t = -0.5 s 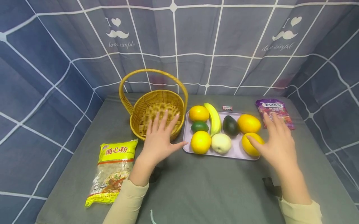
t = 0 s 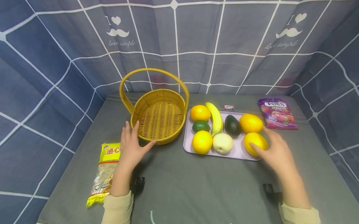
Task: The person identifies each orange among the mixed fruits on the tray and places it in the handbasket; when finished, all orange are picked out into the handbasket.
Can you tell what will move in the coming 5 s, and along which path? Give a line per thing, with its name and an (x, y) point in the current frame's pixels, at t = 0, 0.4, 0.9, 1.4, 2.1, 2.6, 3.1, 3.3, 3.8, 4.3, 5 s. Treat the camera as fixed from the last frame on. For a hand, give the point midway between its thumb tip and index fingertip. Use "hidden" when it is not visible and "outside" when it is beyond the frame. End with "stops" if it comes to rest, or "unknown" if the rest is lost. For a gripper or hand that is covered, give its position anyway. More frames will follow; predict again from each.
orange: (255, 144) (255, 144) (255, 143) (255, 143) (231, 125) (200, 120) (170, 120) (161, 122) (153, 125) (151, 129) (151, 130)
left hand: (144, 132) (142, 134) (142, 135) (143, 138) stops
right hand: (259, 135) (256, 140) (256, 141) (256, 140) (231, 123) (199, 118) (167, 118) (158, 119) (149, 123) (146, 128) (147, 128)

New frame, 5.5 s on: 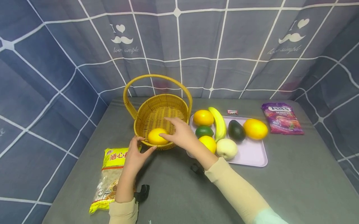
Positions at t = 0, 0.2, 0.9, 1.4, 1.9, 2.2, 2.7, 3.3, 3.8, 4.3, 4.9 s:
orange: (207, 145) (207, 145) (207, 145) (205, 147) (204, 147) (202, 146) (203, 145) (199, 131) (181, 125) (175, 126) (174, 125)
right hand: (160, 127) (167, 125) (198, 129) (202, 140) (198, 145) (196, 145) (197, 143) (194, 127) (175, 122) (170, 122) (168, 121)

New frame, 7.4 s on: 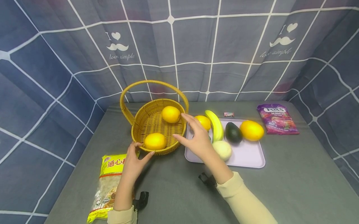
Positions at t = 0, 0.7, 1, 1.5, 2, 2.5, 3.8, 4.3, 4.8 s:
orange: (252, 131) (252, 131) (252, 131) (252, 131) (251, 131) (251, 131) (246, 123) (222, 127) (199, 127)
right hand: (176, 125) (221, 113) (240, 113) (255, 118) (260, 121) (256, 127) (253, 120) (226, 125) (202, 126)

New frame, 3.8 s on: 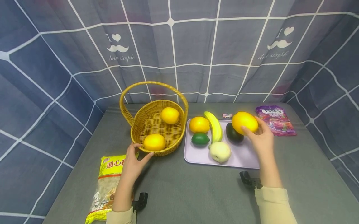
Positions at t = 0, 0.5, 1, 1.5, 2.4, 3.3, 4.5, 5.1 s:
orange: (245, 123) (221, 128) (199, 127) (183, 129) (171, 127) stops
right hand: (251, 121) (225, 126) (201, 127) (184, 130) (169, 129) (174, 130) (203, 119) (197, 120)

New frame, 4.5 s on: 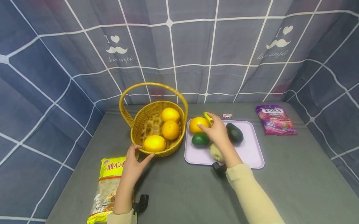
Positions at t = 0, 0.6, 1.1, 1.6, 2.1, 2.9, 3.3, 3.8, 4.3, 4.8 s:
orange: (199, 125) (197, 125) (197, 126) (200, 123) (203, 118) (185, 117) (167, 121) (149, 126) (149, 127) (146, 127)
right hand: (202, 119) (197, 121) (197, 122) (201, 119) (203, 115) (185, 114) (166, 119) (147, 124) (146, 125) (144, 126)

